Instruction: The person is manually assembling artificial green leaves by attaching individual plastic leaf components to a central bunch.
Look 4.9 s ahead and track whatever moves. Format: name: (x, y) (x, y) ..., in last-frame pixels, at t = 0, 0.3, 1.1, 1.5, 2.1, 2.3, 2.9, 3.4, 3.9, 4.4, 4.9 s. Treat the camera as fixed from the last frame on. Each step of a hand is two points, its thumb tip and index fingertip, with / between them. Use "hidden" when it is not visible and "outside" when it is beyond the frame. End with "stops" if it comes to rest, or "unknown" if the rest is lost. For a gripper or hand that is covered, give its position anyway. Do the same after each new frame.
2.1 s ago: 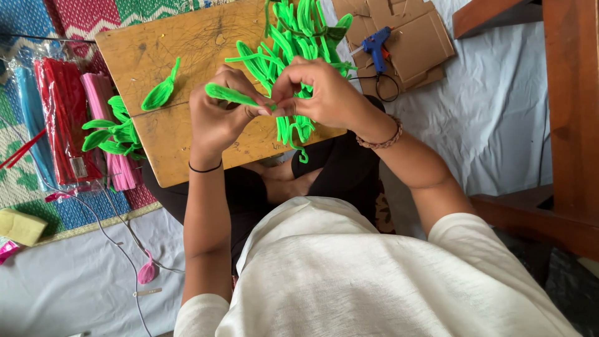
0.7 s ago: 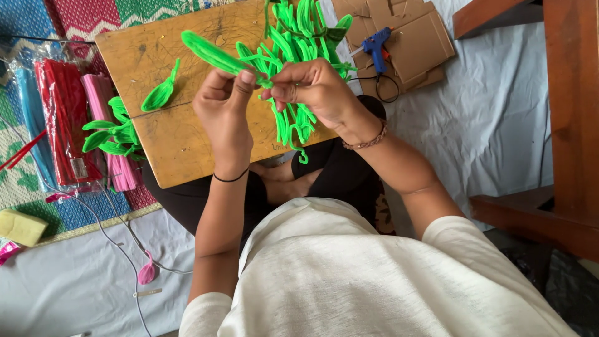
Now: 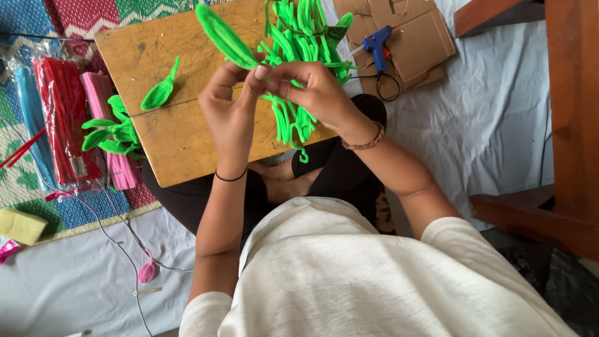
green pipe-cleaner leaf: (227, 38) (267, 47) (271, 54) (275, 59) (272, 61) (274, 59) (270, 59) stops
left hand: (264, 68)/(261, 59) (270, 82)/(263, 71) (258, 78)/(254, 72) (263, 80)/(260, 75) (255, 81)/(252, 75) (260, 82)/(258, 75) (256, 80)/(254, 73) (257, 82)/(257, 73) (264, 85)/(265, 80) (257, 84)/(258, 76) (255, 80)/(255, 70)
right hand: (271, 89)/(261, 80) (295, 39)/(284, 20) (292, 43)/(287, 35) (294, 40)/(289, 41) (293, 48)/(288, 43) (295, 44)/(288, 40) (285, 52)/(285, 39) (275, 69)/(283, 38) (271, 74)/(273, 36) (267, 74)/(267, 33) (267, 73)/(266, 32)

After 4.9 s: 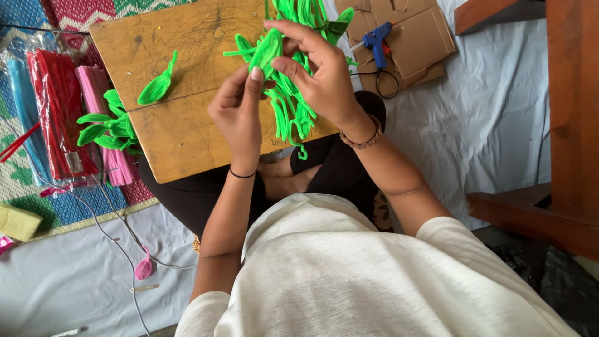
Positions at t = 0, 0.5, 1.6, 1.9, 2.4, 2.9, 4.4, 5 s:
green pipe-cleaner leaf: (267, 54) (280, 67) (289, 63) (282, 62) (287, 65) (273, 59) (273, 60) (276, 70)
left hand: (256, 75)/(256, 65) (281, 92)/(271, 78) (266, 91)/(269, 79) (272, 89)/(262, 68) (276, 93)/(270, 85) (266, 84)/(261, 75) (268, 85)/(263, 71) (280, 90)/(276, 72)
right hand: (269, 68)/(268, 25) (283, 49)/(289, 47) (301, 38)/(298, 42) (297, 37)/(291, 42) (280, 63)/(281, 61) (277, 64)/(286, 68) (283, 46)/(275, 38) (276, 52)/(275, 33)

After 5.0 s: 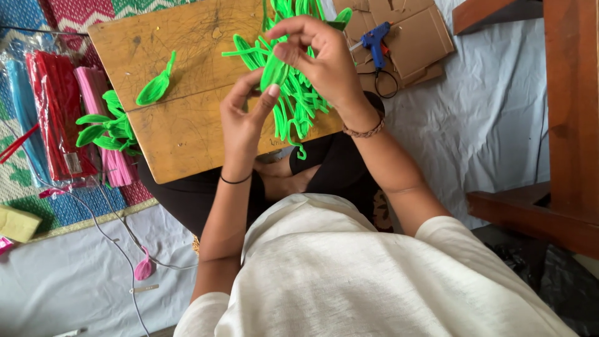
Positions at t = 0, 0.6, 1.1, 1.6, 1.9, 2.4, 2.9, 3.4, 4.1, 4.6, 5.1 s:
green pipe-cleaner leaf: (274, 71) (280, 71) (242, 65) (252, 71) (254, 74) (266, 77) (256, 80) (264, 81) (246, 76) (247, 76) (240, 64)
left hand: (278, 91)/(274, 73) (287, 91)/(256, 60) (237, 73)/(232, 60) (233, 75)/(235, 71) (229, 73)/(232, 71) (248, 83)/(249, 78) (231, 79)/(235, 77) (254, 81)/(249, 75) (219, 72)/(221, 65) (215, 71)/(218, 59) (239, 75)/(222, 55)
right hand: (274, 53)/(273, 35) (278, 48)/(270, 29) (267, 79)/(265, 71) (276, 65)/(266, 65) (268, 67)/(265, 69) (280, 64)/(274, 60) (271, 70)/(270, 69) (271, 63)/(265, 66) (265, 78)/(261, 68) (269, 78)/(262, 68) (262, 80)/(261, 62)

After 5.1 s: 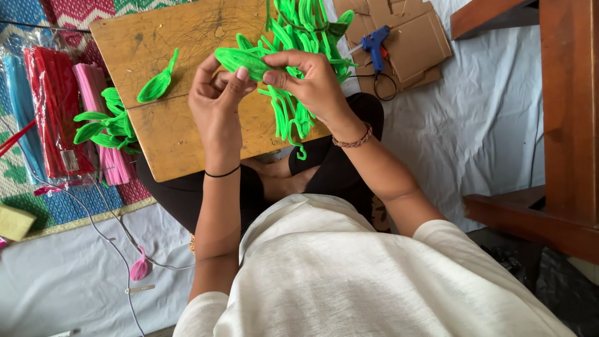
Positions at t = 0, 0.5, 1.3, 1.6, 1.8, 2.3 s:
left hand: (241, 74)/(225, 54) (251, 77)/(232, 54) (260, 82)/(247, 58) (257, 79)/(246, 60) (256, 79)/(246, 60) (235, 70)/(227, 56)
right hand: (264, 80)/(264, 61) (263, 80)/(261, 60) (265, 75)/(262, 73) (266, 75)/(263, 71) (266, 76)/(263, 74) (264, 79)/(260, 55)

